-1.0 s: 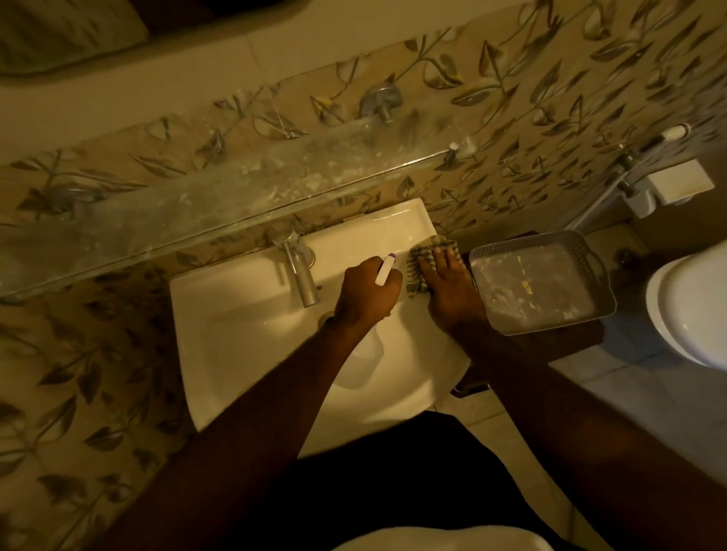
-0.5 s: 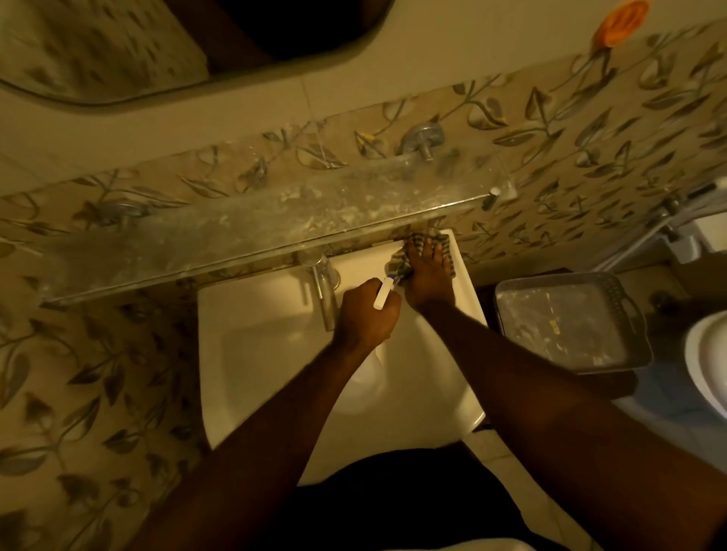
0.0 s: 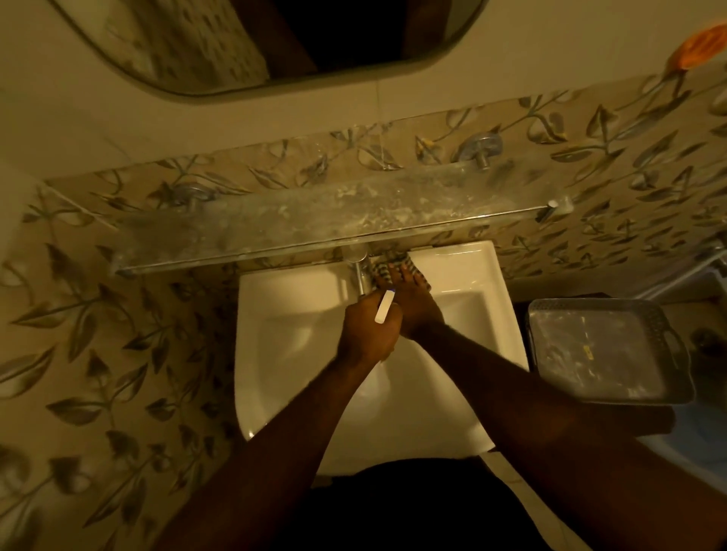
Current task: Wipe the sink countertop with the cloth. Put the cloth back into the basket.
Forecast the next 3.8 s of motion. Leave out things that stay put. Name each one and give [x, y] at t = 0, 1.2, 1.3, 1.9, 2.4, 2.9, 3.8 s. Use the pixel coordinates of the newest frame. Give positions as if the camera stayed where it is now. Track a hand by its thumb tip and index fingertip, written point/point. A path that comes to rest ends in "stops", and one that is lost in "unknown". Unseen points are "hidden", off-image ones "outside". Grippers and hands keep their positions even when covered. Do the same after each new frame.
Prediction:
checkered cloth: [398, 274] [326, 281] [324, 281] [318, 315] [463, 349] [655, 345] [636, 330]
white spray bottle with blue nozzle: [368, 366] [289, 392] [285, 390] [252, 411] [362, 422] [596, 374] [604, 348]
left hand: [395, 302]/[394, 302] [305, 318]/[306, 320] [298, 317]/[300, 318] [267, 333]/[269, 331] [406, 353]/[406, 356] [646, 330]/[624, 321] [634, 317]/[594, 303]
right hand: [375, 301]/[376, 271] [311, 298]/[319, 268] [299, 294]/[315, 264] [325, 313]/[315, 313] [490, 345]/[462, 332] [699, 340]/[656, 332] [642, 347]/[636, 339]

